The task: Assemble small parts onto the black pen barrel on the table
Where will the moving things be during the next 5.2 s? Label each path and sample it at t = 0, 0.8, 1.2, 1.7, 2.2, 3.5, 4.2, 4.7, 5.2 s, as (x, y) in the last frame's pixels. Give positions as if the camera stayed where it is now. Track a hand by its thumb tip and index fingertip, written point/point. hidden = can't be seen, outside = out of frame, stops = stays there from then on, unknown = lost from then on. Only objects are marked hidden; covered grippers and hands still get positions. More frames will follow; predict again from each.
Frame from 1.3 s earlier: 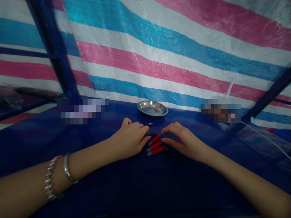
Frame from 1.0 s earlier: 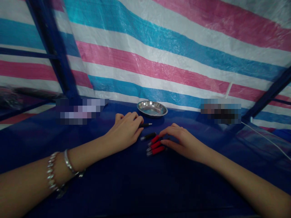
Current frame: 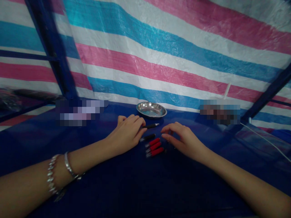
black pen barrel: (151, 126) (157, 131) (158, 132) (158, 132) (157, 136) (157, 134) (157, 135) (154, 142) (155, 138)
small silver pen tip: (157, 124) (166, 131) hidden hidden hidden (168, 131) (167, 133) (163, 141) hidden
left hand: (145, 129)/(145, 128) (151, 132)/(150, 131) (153, 136)/(148, 136) (152, 134)/(147, 136) (153, 141)/(149, 142) (153, 138)/(148, 138) (152, 139)/(148, 140) (149, 145)/(147, 144) (150, 142)/(148, 141)
right hand: (163, 136)/(161, 135) (164, 134)/(165, 141) (167, 130)/(167, 140) (168, 129)/(168, 141) (164, 133)/(166, 142) (166, 134)/(167, 140) (164, 135)/(166, 142) (160, 146)/(162, 151) (162, 140)/(164, 146)

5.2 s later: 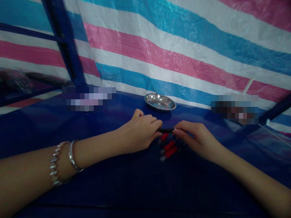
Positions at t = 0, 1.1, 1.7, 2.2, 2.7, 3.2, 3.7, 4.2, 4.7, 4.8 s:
right hand: (174, 132)/(176, 139) (175, 132)/(176, 139) (171, 140)/(170, 144) (172, 141)/(171, 145) (172, 143)/(171, 146) (172, 142)/(171, 145) (173, 145)/(172, 146) (173, 141)/(173, 144) (174, 135)/(173, 139) (175, 134)/(173, 137)

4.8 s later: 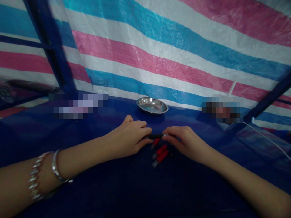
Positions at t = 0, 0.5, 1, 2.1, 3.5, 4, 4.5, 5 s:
black pen barrel: (156, 136) (157, 133) (158, 130) (159, 127) (147, 131) (141, 126) (134, 122) (143, 123)
small silver pen tip: (165, 135) (166, 132) (167, 130) (168, 127) (174, 123) (174, 124) (174, 128) (171, 131)
left hand: (151, 140)/(146, 139) (151, 135)/(147, 138) (152, 132)/(146, 135) (151, 126)/(148, 130) (146, 132)/(139, 134) (130, 125)/(141, 124) (125, 121)/(132, 121) (142, 127)/(141, 126)
right hand: (164, 138)/(163, 141) (165, 135)/(163, 137) (167, 129)/(170, 138) (167, 132)/(164, 128) (175, 125)/(171, 123) (175, 125)/(171, 124) (173, 126)/(173, 127) (171, 129)/(171, 130)

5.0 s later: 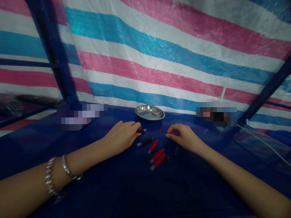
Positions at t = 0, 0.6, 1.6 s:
black pen grip piece: (145, 142) (150, 140) (144, 149)
red pen grip piece: (157, 156) (157, 156) (153, 149)
red pen grip piece: (158, 162) (158, 162) (155, 153)
left hand: (140, 134)/(140, 133) (150, 143)/(147, 136) (152, 157)/(155, 140)
right hand: (168, 135)/(168, 135) (167, 135)/(167, 137) (160, 153)/(160, 150)

